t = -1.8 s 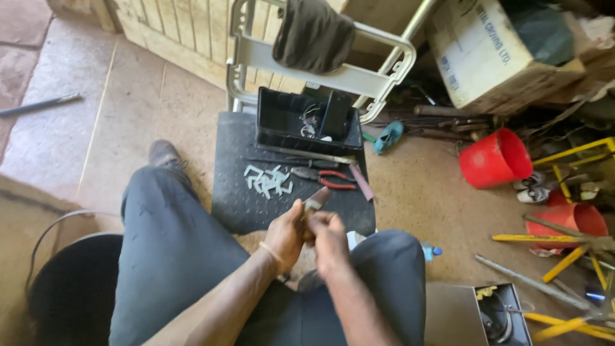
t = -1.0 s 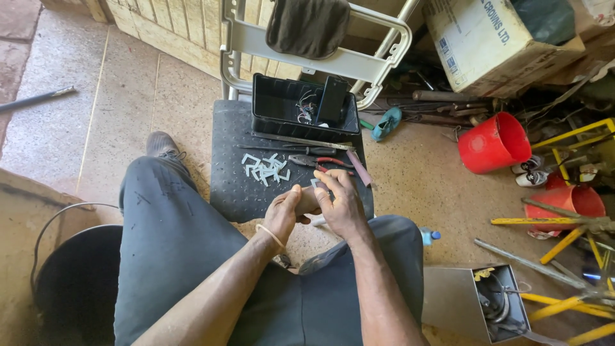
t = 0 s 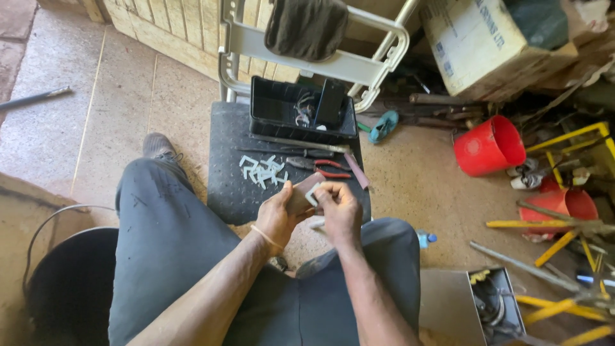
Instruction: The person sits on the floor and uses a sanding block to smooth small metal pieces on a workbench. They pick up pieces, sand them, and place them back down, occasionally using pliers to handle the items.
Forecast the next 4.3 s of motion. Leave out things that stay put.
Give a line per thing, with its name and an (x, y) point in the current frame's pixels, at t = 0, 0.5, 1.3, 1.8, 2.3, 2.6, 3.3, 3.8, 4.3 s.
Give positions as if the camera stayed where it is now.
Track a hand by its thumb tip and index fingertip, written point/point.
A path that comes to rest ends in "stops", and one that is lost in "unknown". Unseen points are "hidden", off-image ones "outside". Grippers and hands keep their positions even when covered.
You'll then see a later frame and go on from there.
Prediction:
small bent metal piece: (312, 195) (309, 195) (293, 193) (288, 193) (289, 197) hidden hidden hidden hidden
left hand: (288, 182)/(303, 188) (287, 184)/(301, 188) (278, 180)/(297, 179) (279, 174)/(301, 172) (278, 181)/(296, 182) (275, 183)/(296, 182) (280, 179)/(301, 179) (276, 180)/(299, 179) (278, 175)/(300, 176)
right hand: (312, 191)/(317, 192) (312, 192)/(314, 187) (290, 203)/(297, 187) (287, 204)/(293, 190) (285, 206)/(291, 193) (277, 214)/(285, 199) (283, 209)/(288, 194) stops

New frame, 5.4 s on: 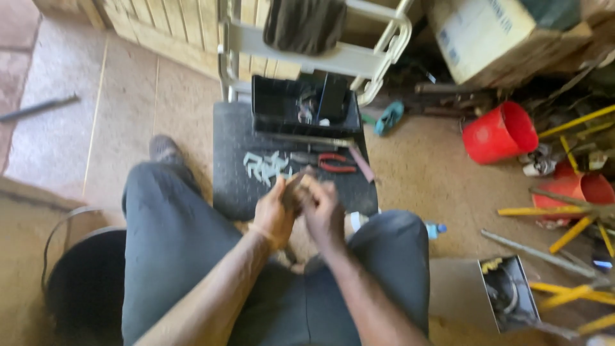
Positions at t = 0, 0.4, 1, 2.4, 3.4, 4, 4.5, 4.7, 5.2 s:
brown sanding block: (295, 187) (298, 183) (301, 198) (287, 189) (292, 191) (295, 188) (298, 188) (296, 187) (290, 184)
small bent metal piece: hidden hidden (325, 182) (325, 170) (301, 189) (306, 188) (310, 186) (310, 186) (298, 188)
left hand: (278, 174)/(299, 173) (279, 177)/(301, 175) (285, 174)/(298, 180) (269, 177)/(285, 180) (277, 177)/(297, 177) (276, 180)/(295, 177) (279, 179)/(299, 177) (276, 178)/(293, 176) (273, 174)/(297, 169)
right hand: (295, 193)/(302, 183) (284, 205)/(289, 190) (325, 184)/(334, 175) (329, 171)/(331, 172) (305, 184)/(311, 180) (303, 187)/(313, 178) (314, 181)/(322, 178) (311, 181)/(318, 177) (289, 191)/(302, 177)

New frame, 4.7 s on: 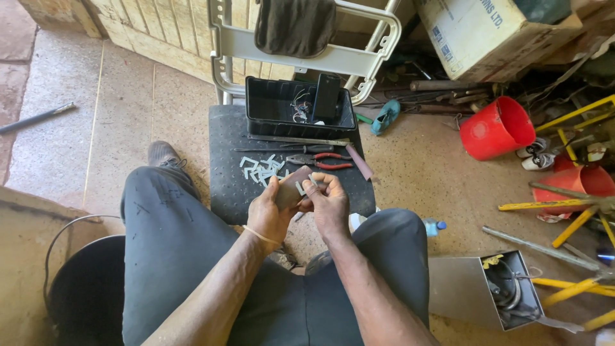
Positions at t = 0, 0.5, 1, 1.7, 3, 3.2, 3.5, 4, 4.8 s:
small bent metal piece: (306, 185) (293, 188) (303, 188) (305, 186) (316, 175) (293, 185) (291, 188) hidden hidden
left hand: (272, 179)/(289, 177) (269, 175)/(293, 169) (270, 178)/(290, 178) (273, 178)/(291, 180) (274, 177)/(296, 173) (272, 173)/(299, 166) stops
right hand: (306, 181)/(314, 177) (285, 191)/(298, 177) (293, 192)/(301, 177) (310, 180)/(319, 175) (325, 172)/(331, 163) (293, 194)/(293, 190) (289, 199)/(288, 195) (285, 204)/(274, 190) (284, 195)/(289, 181)

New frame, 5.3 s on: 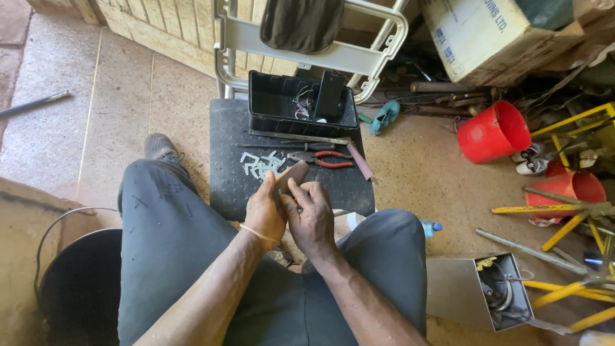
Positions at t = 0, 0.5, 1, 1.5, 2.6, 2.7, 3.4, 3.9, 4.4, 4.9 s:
left hand: (271, 171)/(296, 164) (269, 169)/(292, 166) (271, 172)/(292, 172) (273, 171)/(294, 174) (274, 175)/(293, 172) (273, 175)/(295, 172) (275, 168)/(300, 164) (275, 168)/(299, 162) (278, 169)/(297, 165) (284, 165)/(298, 162)
right hand: (281, 197)/(288, 181) (290, 204)/(286, 181) (280, 199)/(281, 180) (296, 180)/(297, 162) (299, 188)/(304, 168) (296, 190)/(301, 171) (295, 190)/(300, 174) (282, 195)/(286, 180) (286, 189)/(291, 173) (281, 192)/(286, 179)

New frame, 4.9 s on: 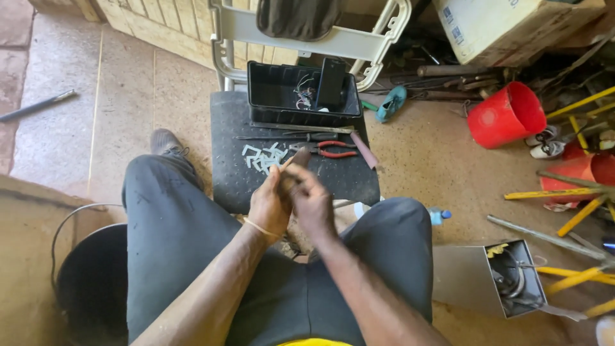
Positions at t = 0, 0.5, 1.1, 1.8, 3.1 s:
brown sanding block: (295, 165) (296, 165) (294, 171) (291, 172) (302, 186)
left hand: (282, 156)/(297, 152) (277, 162)/(299, 156) (272, 164)/(295, 155) (272, 165)/(295, 157) (290, 174)/(305, 170)
right hand: (279, 184)/(284, 170) (293, 179)/(294, 165) (284, 192)/(286, 177) (294, 179)/(300, 166) (320, 161)/(320, 164)

